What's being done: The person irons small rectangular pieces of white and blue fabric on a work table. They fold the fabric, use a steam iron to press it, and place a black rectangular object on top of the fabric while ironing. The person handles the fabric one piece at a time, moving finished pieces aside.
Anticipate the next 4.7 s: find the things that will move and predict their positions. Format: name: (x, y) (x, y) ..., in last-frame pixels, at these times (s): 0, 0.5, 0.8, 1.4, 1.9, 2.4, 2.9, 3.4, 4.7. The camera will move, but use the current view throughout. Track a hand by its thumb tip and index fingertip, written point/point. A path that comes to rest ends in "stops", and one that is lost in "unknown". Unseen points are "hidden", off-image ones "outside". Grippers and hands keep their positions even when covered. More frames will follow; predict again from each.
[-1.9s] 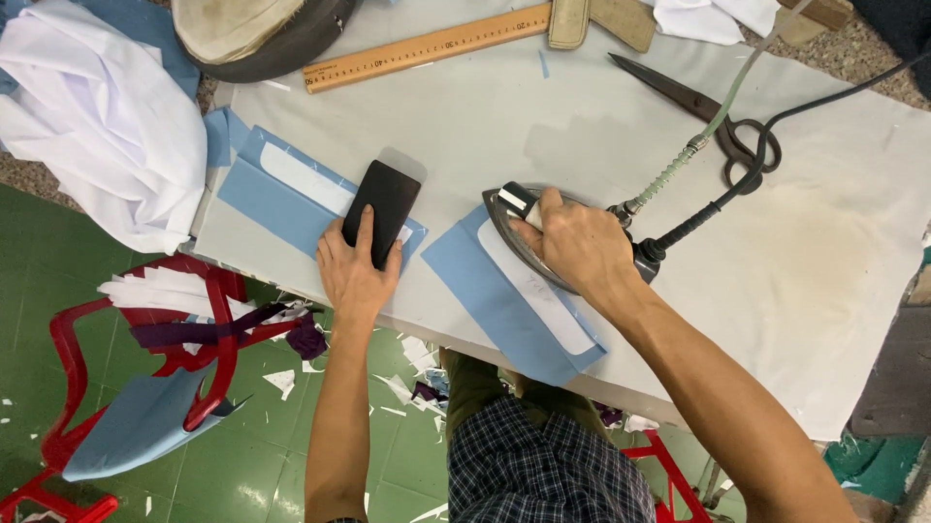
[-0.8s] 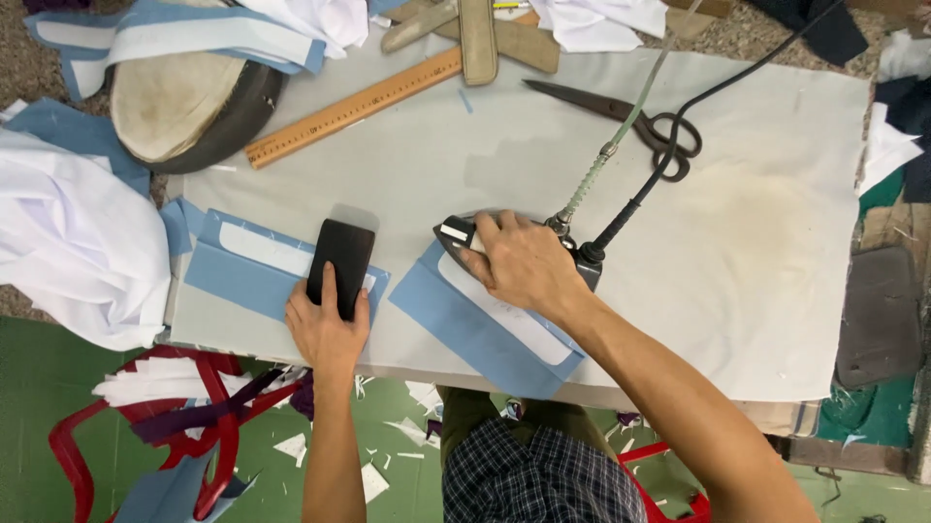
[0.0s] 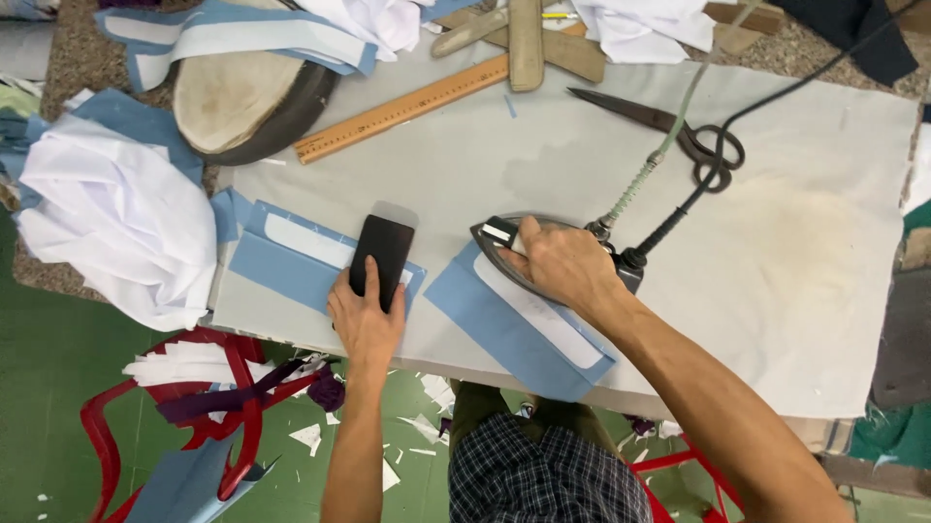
steam iron: (553, 259) (618, 304) (623, 317) (627, 329) (677, 392) (747, 438) (725, 349) (623, 325) outside
black rectangular block: (378, 263) (494, 241) (505, 242) (508, 244) (547, 278) (590, 281) (531, 267) (494, 239) (733, 294)
left hand: (399, 284)/(373, 256) (489, 266)/(508, 233) (497, 272)/(511, 234) (494, 274)/(510, 234) (523, 300)/(550, 271) (549, 304)/(586, 269) (508, 292)/(536, 260) (478, 269)/(498, 232) (680, 316)/(716, 295)
right hand: (507, 258)/(538, 247) (567, 311)/(597, 292) (574, 316)/(607, 304) (580, 324)/(612, 320) (627, 398)/(657, 378) (711, 428)/(738, 406) (679, 342)/(713, 320) (573, 321)/(605, 310) outside

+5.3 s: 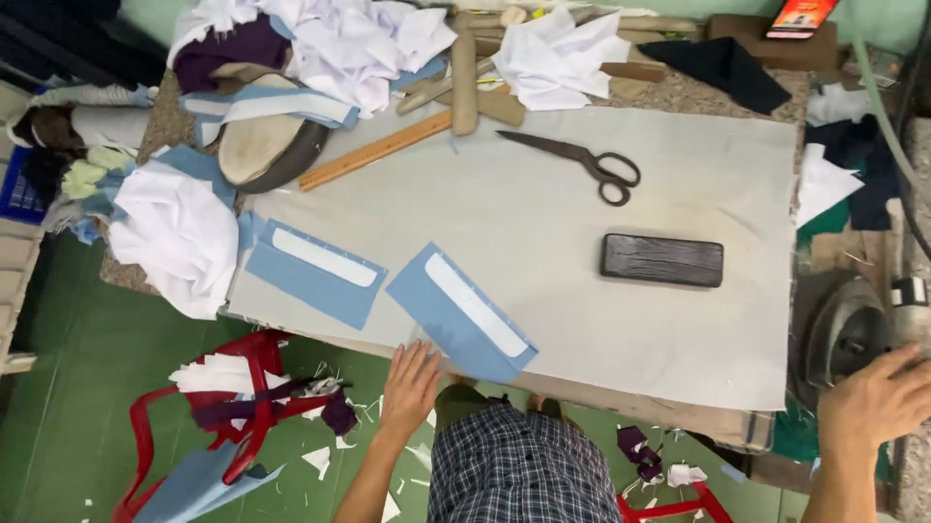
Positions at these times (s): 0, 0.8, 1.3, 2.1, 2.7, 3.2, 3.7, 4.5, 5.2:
steam iron: (867, 346) (852, 337) (852, 337) (852, 337) (871, 348) (592, 276) (512, 268) (523, 283) (562, 330)
black rectangular block: (662, 260) (662, 260) (662, 260) (667, 255) (484, 250) (376, 262) (375, 261) (376, 264) (447, 256)
left hand: (443, 372)/(443, 351) (472, 323)/(493, 282) (534, 306)/(554, 273) (666, 302)/(683, 249) (505, 276)/(512, 239) (404, 270)/(385, 240) (404, 264)/(383, 234) (402, 267)/(379, 236) (451, 278)/(476, 249)
right hand: (842, 372)/(914, 341) (525, 496)/(558, 517) outside (761, 403)/(788, 400) (891, 311)/(904, 320) (568, 268)/(596, 247) (466, 266)/(490, 251) (478, 282)/(501, 269) (514, 326)/(539, 313)

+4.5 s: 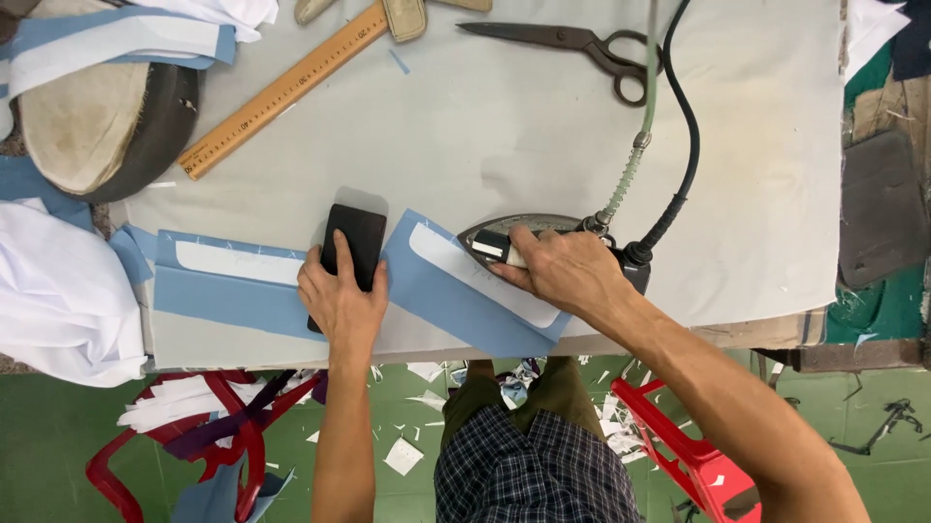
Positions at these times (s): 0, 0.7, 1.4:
steam iron: (553, 254) (610, 299) (825, 398)
black rectangular block: (346, 269) (434, 232) (817, 442)
left hand: (381, 261)/(338, 231) (447, 259)/(472, 216) (929, 378)/outside
right hand: (499, 271)/(522, 243) (558, 314)/(580, 286) (819, 373)/(842, 357)

